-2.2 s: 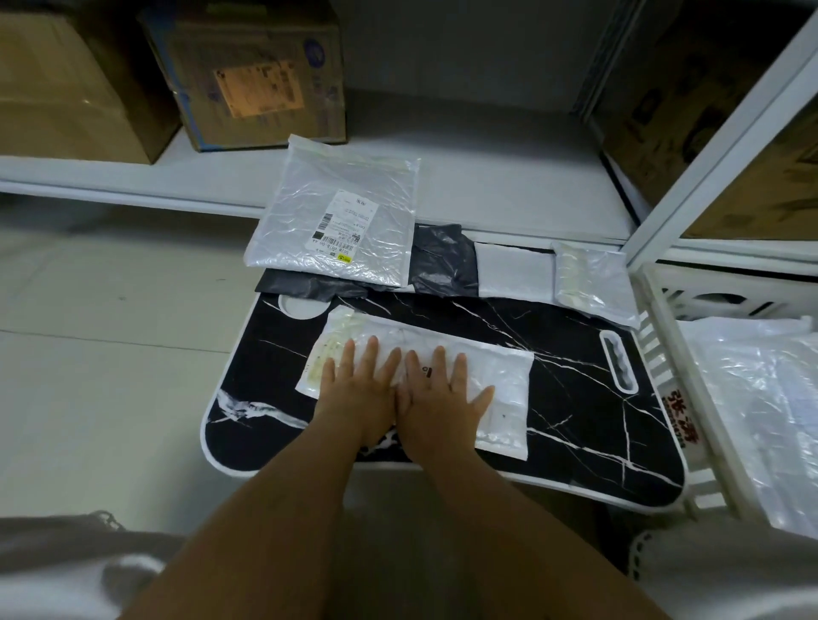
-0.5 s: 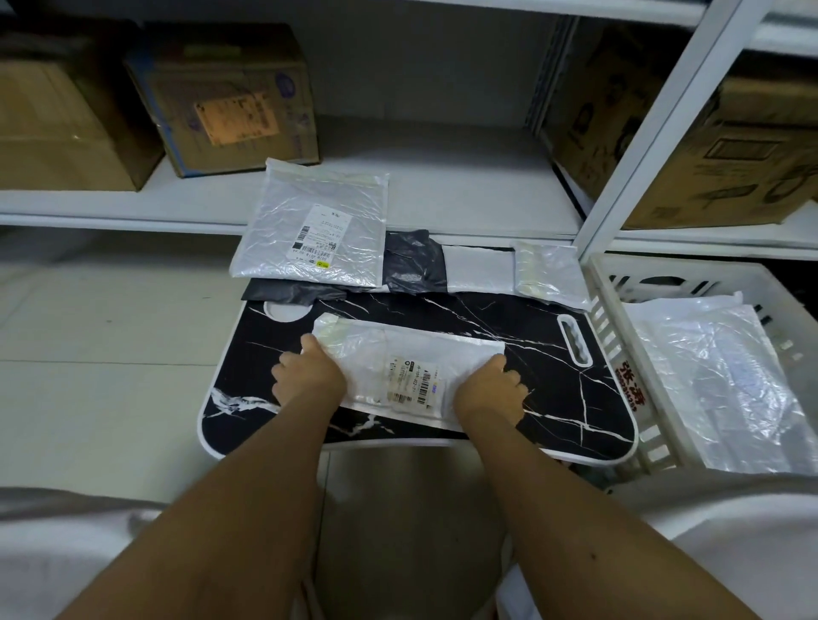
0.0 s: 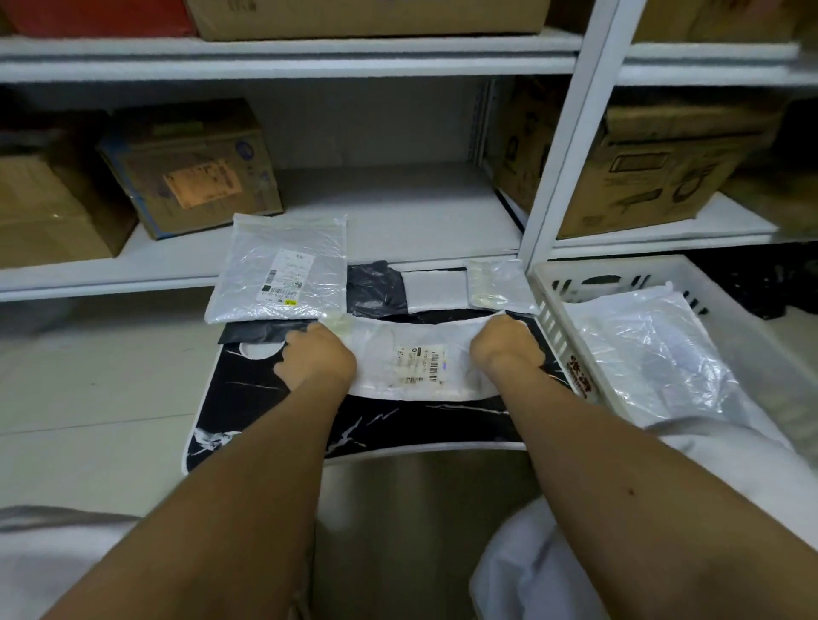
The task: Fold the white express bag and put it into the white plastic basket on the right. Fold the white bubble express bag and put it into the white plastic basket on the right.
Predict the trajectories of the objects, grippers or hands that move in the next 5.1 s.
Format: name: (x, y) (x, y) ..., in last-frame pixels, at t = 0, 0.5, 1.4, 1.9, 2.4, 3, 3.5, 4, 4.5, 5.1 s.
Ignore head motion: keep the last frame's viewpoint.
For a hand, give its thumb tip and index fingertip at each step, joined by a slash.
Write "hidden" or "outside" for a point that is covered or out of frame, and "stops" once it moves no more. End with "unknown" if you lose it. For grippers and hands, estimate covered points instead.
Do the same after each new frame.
long white express bag: (412, 359) (648, 335) (729, 465) (708, 473) (708, 465) (668, 440) stops
large white bubble express bag: (282, 270) (282, 270) (282, 270) (282, 270) (282, 270) (282, 270) (282, 270) (282, 270) (282, 270) (319, 272)
left hand: (329, 352)/(312, 336) (562, 308)/(547, 295) (658, 472)/(650, 443) (645, 487)/(638, 472) (652, 463)/(647, 458) (610, 338)/(604, 342) (424, 326)/(419, 323) (327, 351)/(325, 340) (305, 329)/(308, 312) (328, 319)/(336, 285)
right hand: (488, 342)/(491, 337) (741, 312)/(746, 307) (679, 432)/(727, 418) (630, 451)/(707, 440) (642, 447)/(710, 457) (637, 328)/(644, 349) (471, 309)/(484, 310) (385, 359)/(398, 360) (375, 333)/(374, 342) (388, 291)/(395, 307)

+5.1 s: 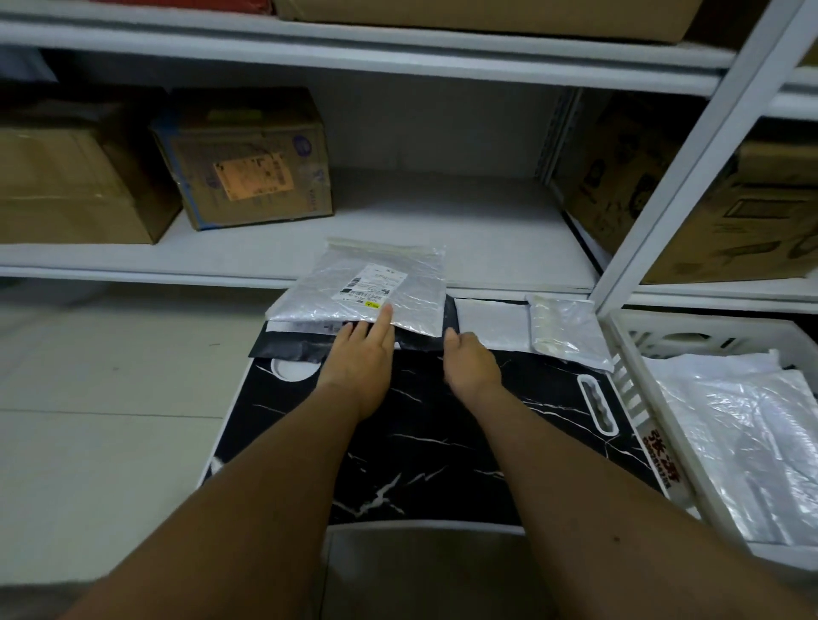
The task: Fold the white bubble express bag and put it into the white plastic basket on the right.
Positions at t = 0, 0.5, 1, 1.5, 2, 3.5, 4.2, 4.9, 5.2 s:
large white bubble express bag: (371, 289) (444, 358) (475, 405) (453, 420) (446, 429) stops
left hand: (380, 352)/(392, 313) (419, 423)/(427, 423) (398, 418)/(386, 407) (376, 428)/(365, 406) (411, 440)/(397, 395) (434, 386)/(410, 355) (424, 419)/(421, 381) (402, 511)/(413, 393) (415, 496)/(384, 401)
right hand: (452, 328)/(455, 345) (520, 410)/(536, 401) (475, 440)/(486, 423) (447, 434)/(449, 439) (418, 450)/(432, 412) (444, 387)/(468, 363) (429, 414)/(437, 382) (403, 485)/(437, 413) (408, 484)/(437, 415)

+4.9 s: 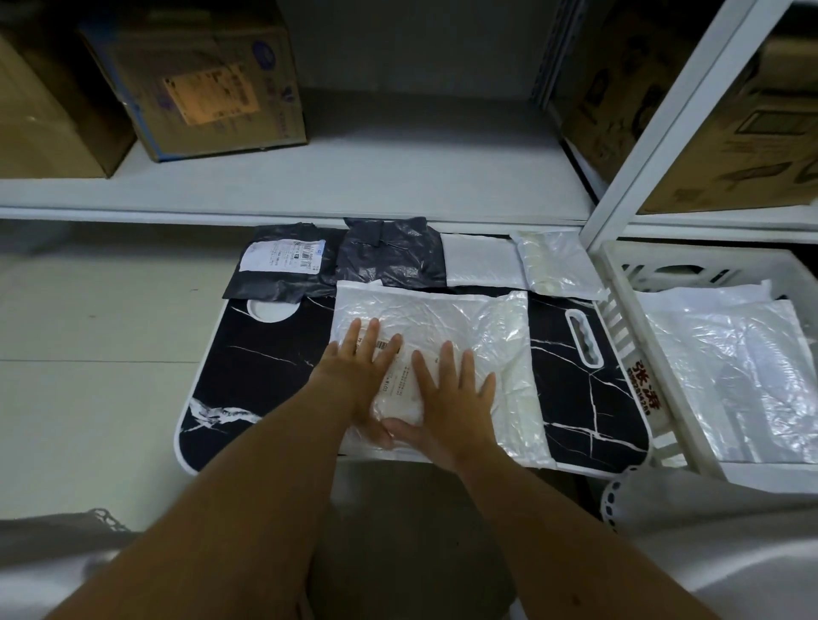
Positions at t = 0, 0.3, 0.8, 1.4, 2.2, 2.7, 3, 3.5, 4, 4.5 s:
large white bubble express bag: (435, 368) (435, 368) (429, 370) (429, 376) (427, 373) (431, 368) (430, 368) (435, 365) (525, 300) (739, 340)
left hand: (386, 444)/(396, 331) (398, 430)/(366, 340) (405, 343)/(376, 310) (406, 325)/(394, 305) (395, 357)/(353, 319) (407, 422)/(342, 346) (350, 364)/(315, 352) (361, 353)/(336, 348) (471, 300)/(461, 271) (746, 340)/(752, 318)
right hand: (385, 419)/(420, 350) (390, 418)/(420, 352) (435, 359)/(456, 333) (416, 328)/(417, 303) (466, 349)/(485, 322) (459, 391)/(467, 362) (508, 389)/(523, 365) (506, 369)/(511, 366) (619, 302)/(620, 296) outside

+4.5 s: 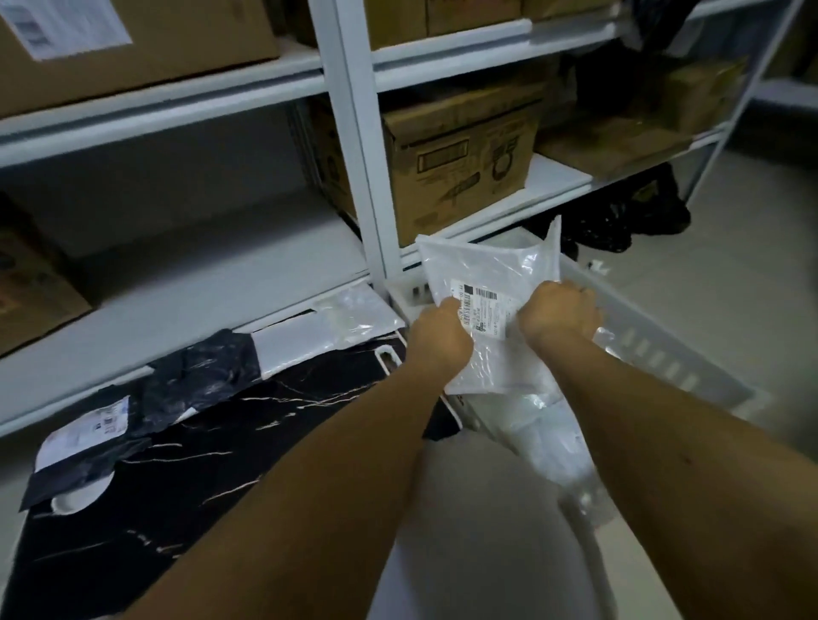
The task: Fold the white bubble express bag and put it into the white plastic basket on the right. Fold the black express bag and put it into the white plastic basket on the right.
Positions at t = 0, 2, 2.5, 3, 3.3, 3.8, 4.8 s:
large white bubble express bag: (496, 313) (512, 336) (527, 332) stops
crinkled black express bag: (202, 377) (202, 377) (202, 377) (202, 377) (202, 377) (196, 378) (211, 480)
left hand: (453, 328)/(458, 307) (461, 346)/(459, 342) (385, 347)/(387, 323) (235, 423)/(233, 393) (185, 462)/(180, 438) (169, 432)/(165, 416) (218, 520)/(226, 526)

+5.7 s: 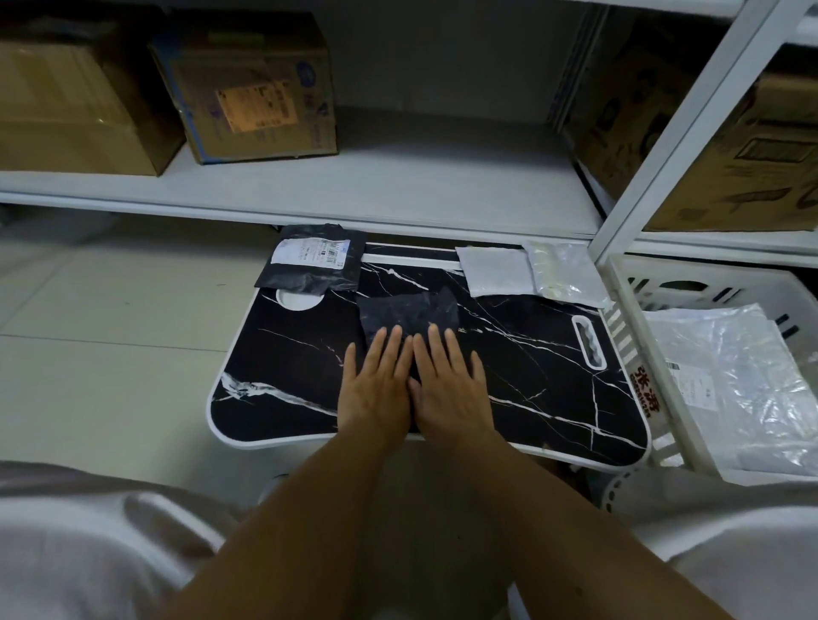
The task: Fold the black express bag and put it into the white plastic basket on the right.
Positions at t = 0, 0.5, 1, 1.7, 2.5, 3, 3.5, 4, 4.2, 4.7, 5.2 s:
left hand: (409, 383)/(406, 330) (410, 391)/(409, 344) (409, 355)/(401, 313) (407, 334)/(401, 305) (404, 328)/(389, 300) (408, 374)/(404, 330) (406, 378)/(399, 333) (402, 397)/(397, 341) (402, 394)/(397, 340) (377, 342)/(358, 340) (394, 356)/(361, 348)
right hand: (409, 374)/(419, 332) (406, 385)/(418, 350) (410, 352)/(408, 315) (413, 321)/(413, 314) (415, 323)/(422, 301) (410, 359)/(415, 340) (407, 369)/(412, 328) (396, 392)/(405, 351) (396, 390)/(406, 349) (441, 349)/(456, 337) (417, 358)/(451, 363)

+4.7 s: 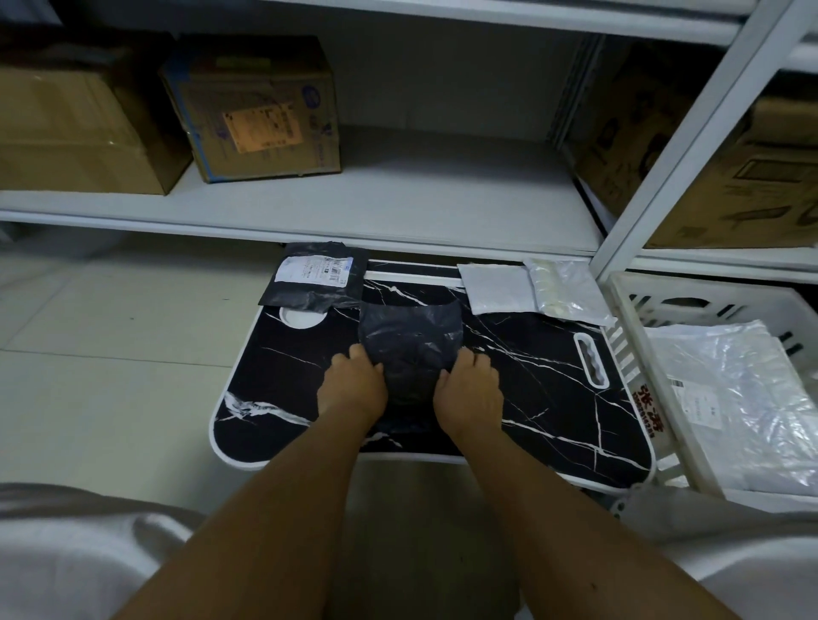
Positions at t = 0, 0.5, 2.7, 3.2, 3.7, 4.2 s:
crinkled black express bag: (410, 358) (411, 358) outside (798, 522) (793, 523) (804, 506)
left hand: (379, 361)/(361, 359) (396, 375)/(363, 367) (766, 511)/(759, 504) (733, 495)/(749, 481) (737, 506)/(752, 490) (773, 430)/(769, 420)
right hand: (443, 368)/(458, 356) (419, 377)/(453, 382) outside (734, 483)/(767, 475) (728, 485)/(764, 478) (792, 447)/(784, 453)

